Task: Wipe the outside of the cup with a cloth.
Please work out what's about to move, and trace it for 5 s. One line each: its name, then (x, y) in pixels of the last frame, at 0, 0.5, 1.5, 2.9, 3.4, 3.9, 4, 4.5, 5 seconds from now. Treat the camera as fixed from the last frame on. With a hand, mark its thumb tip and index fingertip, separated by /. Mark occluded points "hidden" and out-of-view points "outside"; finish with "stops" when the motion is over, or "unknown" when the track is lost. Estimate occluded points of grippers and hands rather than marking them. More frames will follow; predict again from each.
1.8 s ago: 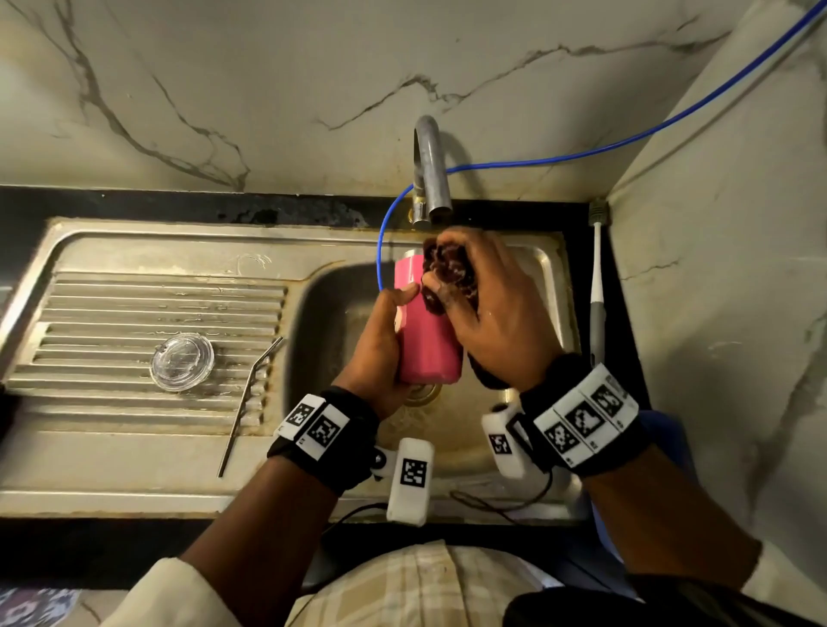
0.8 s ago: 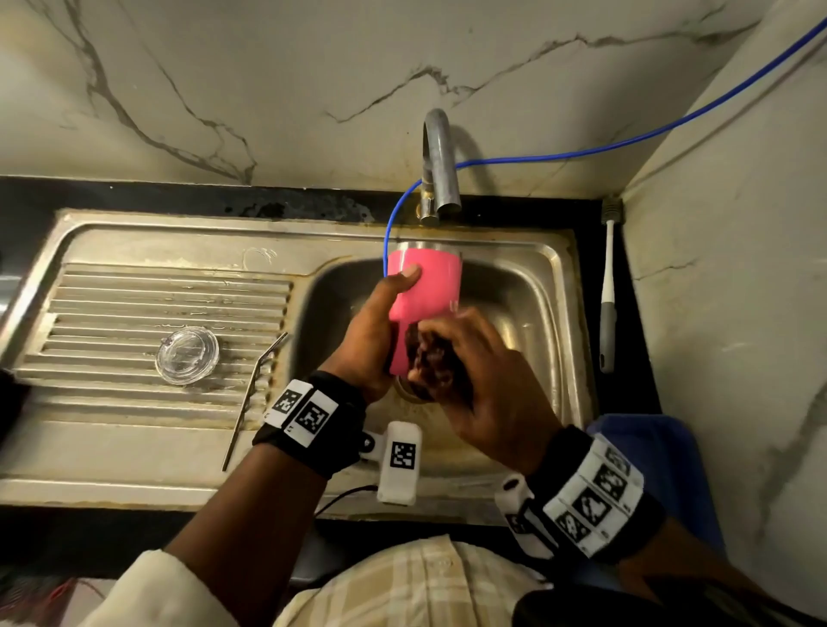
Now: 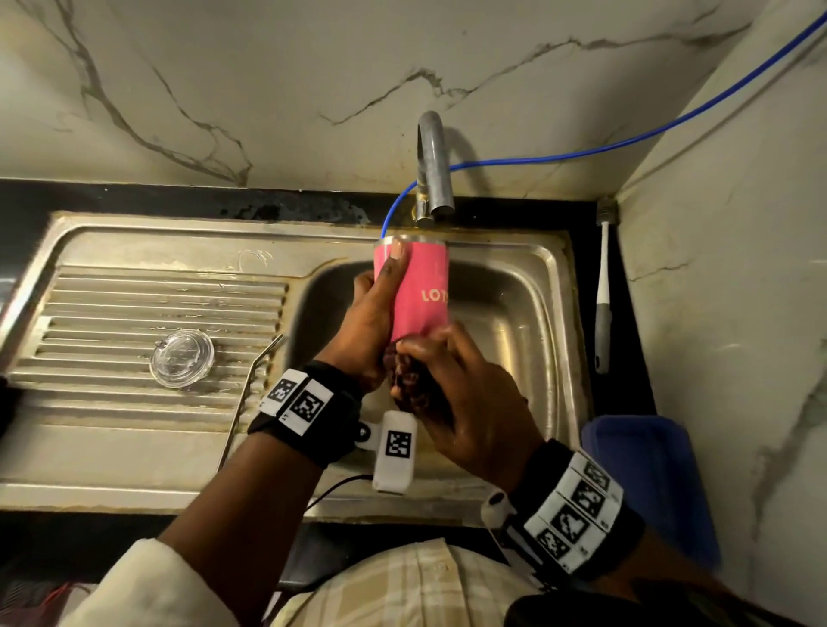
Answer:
pink bear tumbler: (415, 297) (422, 320) (410, 314) (422, 334) (413, 314) (405, 308) (411, 307) (430, 324) (415, 315)
dark maroon checked cloth: (413, 379) (451, 260) (424, 351) (451, 267) (437, 353) (424, 345) (409, 395) (460, 259) (443, 329)
left hand: (411, 248)/(413, 271) (400, 268)/(448, 289) (401, 259)/(439, 296) (390, 284)/(441, 305) (418, 269)/(426, 292) (383, 265)/(440, 291) (381, 260)/(438, 292) (417, 277)/(459, 294) (411, 269)/(455, 289)
right hand: (401, 397)/(401, 346) (436, 266)/(449, 225) (411, 358)/(410, 318) (435, 266)/(444, 234) (421, 360)/(422, 318) (409, 355)/(409, 311) (397, 412)/(393, 359) (442, 259)/(456, 222) (426, 337)/(429, 290)

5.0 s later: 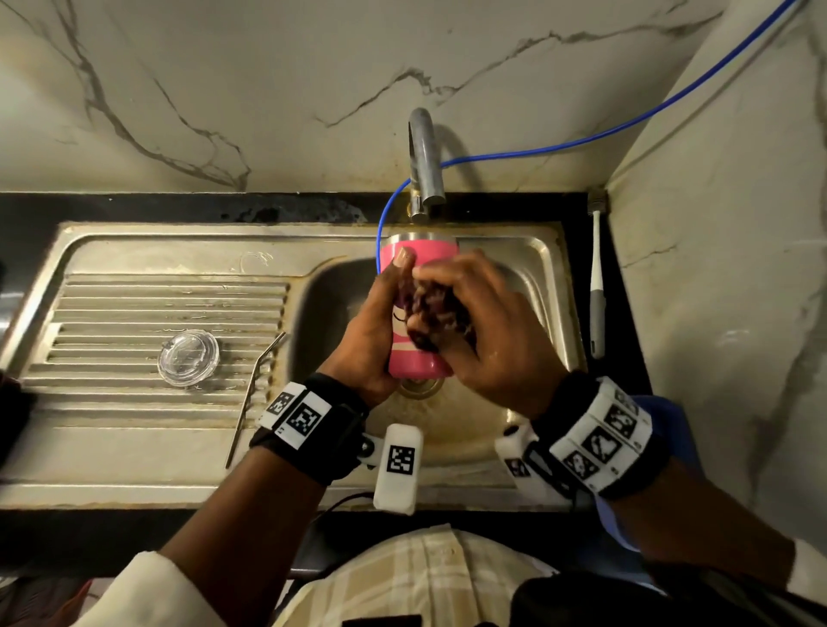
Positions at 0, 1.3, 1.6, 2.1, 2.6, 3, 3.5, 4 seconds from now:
pink bear tumbler: (411, 303) (399, 308) (412, 297) (415, 312) (432, 304) (400, 286) (420, 308) (408, 288)
dark maroon checked cloth: (437, 312) (427, 319) (427, 349) (449, 290) (461, 247) (409, 356) (455, 239) (436, 321)
left hand: (405, 257)/(449, 277) (401, 260)/(438, 280) (415, 260)/(437, 283) (417, 258)/(452, 278) (416, 261)/(451, 274) (400, 238)/(414, 267) (392, 262)/(437, 275) (404, 253)/(440, 276)
right hand: (421, 320)/(422, 275) (412, 325)/(418, 284) (413, 361)/(411, 313) (434, 296)/(439, 262) (445, 249)/(453, 216) (397, 367)/(393, 319) (439, 240)/(450, 209) (419, 329)/(420, 289)

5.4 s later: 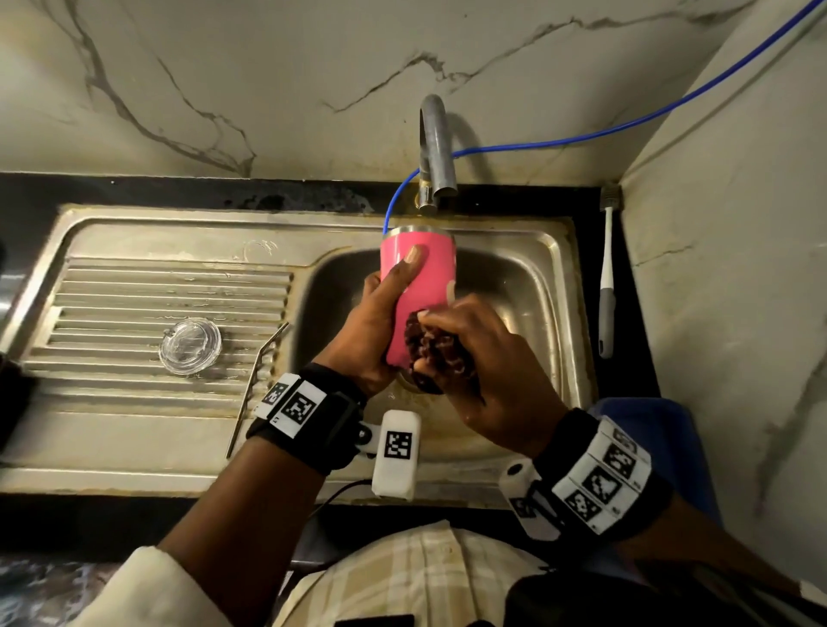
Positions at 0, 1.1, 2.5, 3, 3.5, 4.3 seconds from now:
pink bear tumbler: (419, 292) (442, 299) (410, 293) (419, 279) (428, 241) (428, 291)
dark maroon checked cloth: (437, 353) (496, 224) (457, 281) (491, 335) (485, 371) (485, 298)
left hand: (424, 250)/(423, 270) (424, 259)/(461, 273) (401, 256)/(431, 277) (415, 253)/(382, 266) (442, 248)/(381, 232) (446, 338)/(448, 246)
right hand: (424, 361)/(422, 317) (489, 216)/(498, 194) (432, 297)/(440, 239) (509, 247)/(484, 258) (458, 315)/(460, 320) (477, 285)/(475, 262)

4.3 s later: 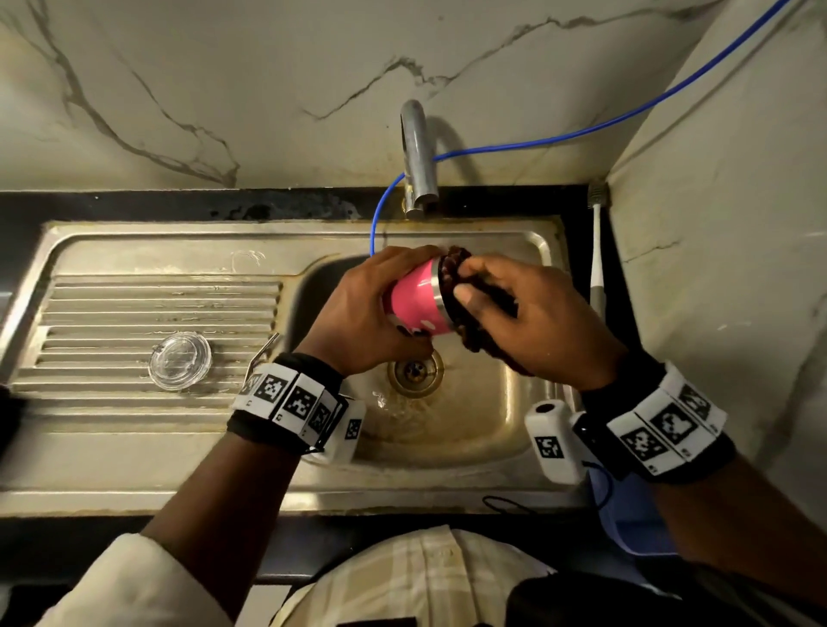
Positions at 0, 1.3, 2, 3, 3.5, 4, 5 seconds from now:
pink bear tumbler: (413, 299) (401, 319) (402, 308) (421, 292) (435, 286) (443, 273) (400, 281)
dark maroon checked cloth: (470, 304) (461, 339) (447, 335) (458, 359) (464, 358) (477, 340) (443, 330)
left hand: (434, 345)/(433, 252) (380, 284)/(403, 300) (397, 271)/(378, 278) (422, 259)/(386, 257) (445, 257)/(407, 258) (424, 242)/(406, 258) (410, 246)/(418, 258)
right hand: (462, 291)/(459, 268) (457, 363)/(470, 276) (451, 360)/(445, 348) (442, 315)/(430, 310) (446, 318)/(437, 309) (452, 311)/(449, 292) (419, 321)/(410, 287)

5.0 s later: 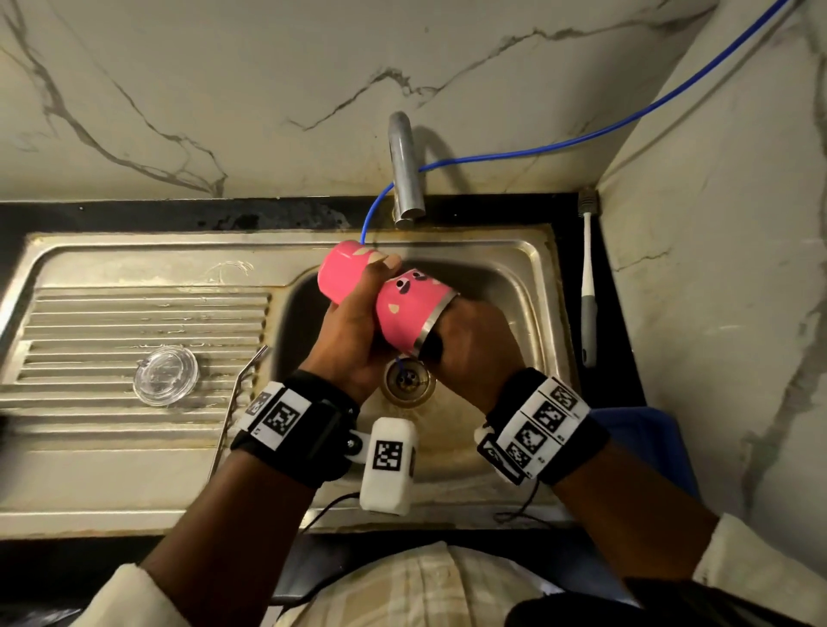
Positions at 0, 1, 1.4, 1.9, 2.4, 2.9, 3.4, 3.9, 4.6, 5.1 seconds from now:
pink bear tumbler: (386, 296) (392, 294) (396, 284) (380, 295) (369, 289) (358, 298) (373, 278) (360, 282) (354, 290) (349, 285)
dark maroon checked cloth: (432, 344) (425, 355) (417, 362) (393, 371) (410, 345) (395, 377) (398, 338) (388, 357) (395, 368) (382, 333)
left hand: (396, 262)/(405, 272) (417, 275)/(405, 275) (395, 250)/(371, 262) (396, 274)/(391, 279) (380, 256)/(381, 267) (379, 304)/(382, 286) (405, 265)/(380, 281) (371, 269)/(372, 275) (373, 292)/(381, 281) (354, 257)/(363, 264)
right hand: (407, 335)/(398, 300) (404, 346)/(399, 319) (415, 323)/(408, 314) (396, 333)/(384, 335) (384, 337)/(386, 323) (363, 322)/(359, 324) (375, 324)/(377, 316) (373, 304)/(363, 314) (369, 315)/(360, 327) (357, 326)/(355, 289)

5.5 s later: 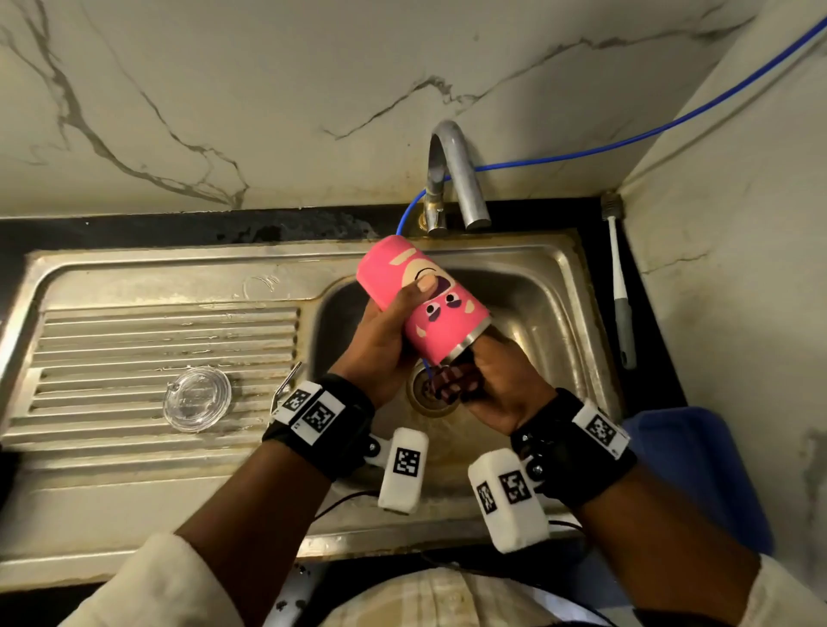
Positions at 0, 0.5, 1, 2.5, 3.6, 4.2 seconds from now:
pink bear tumbler: (424, 299) (427, 303) (414, 315) (421, 350) (423, 287) (464, 307)
dark maroon checked cloth: (456, 378) (453, 374) (447, 362) (523, 337) (447, 321) (508, 340)
left hand: (434, 283)/(427, 283) (449, 295)/(433, 285) (434, 276)/(426, 293) (413, 374)/(419, 314) (402, 264)/(433, 289) (444, 258)/(431, 238)
right hand: (441, 328)/(429, 327) (441, 331)/(432, 323) (429, 361)/(427, 341) (536, 322)/(502, 326) (428, 395)/(416, 337) (526, 287)/(479, 280)

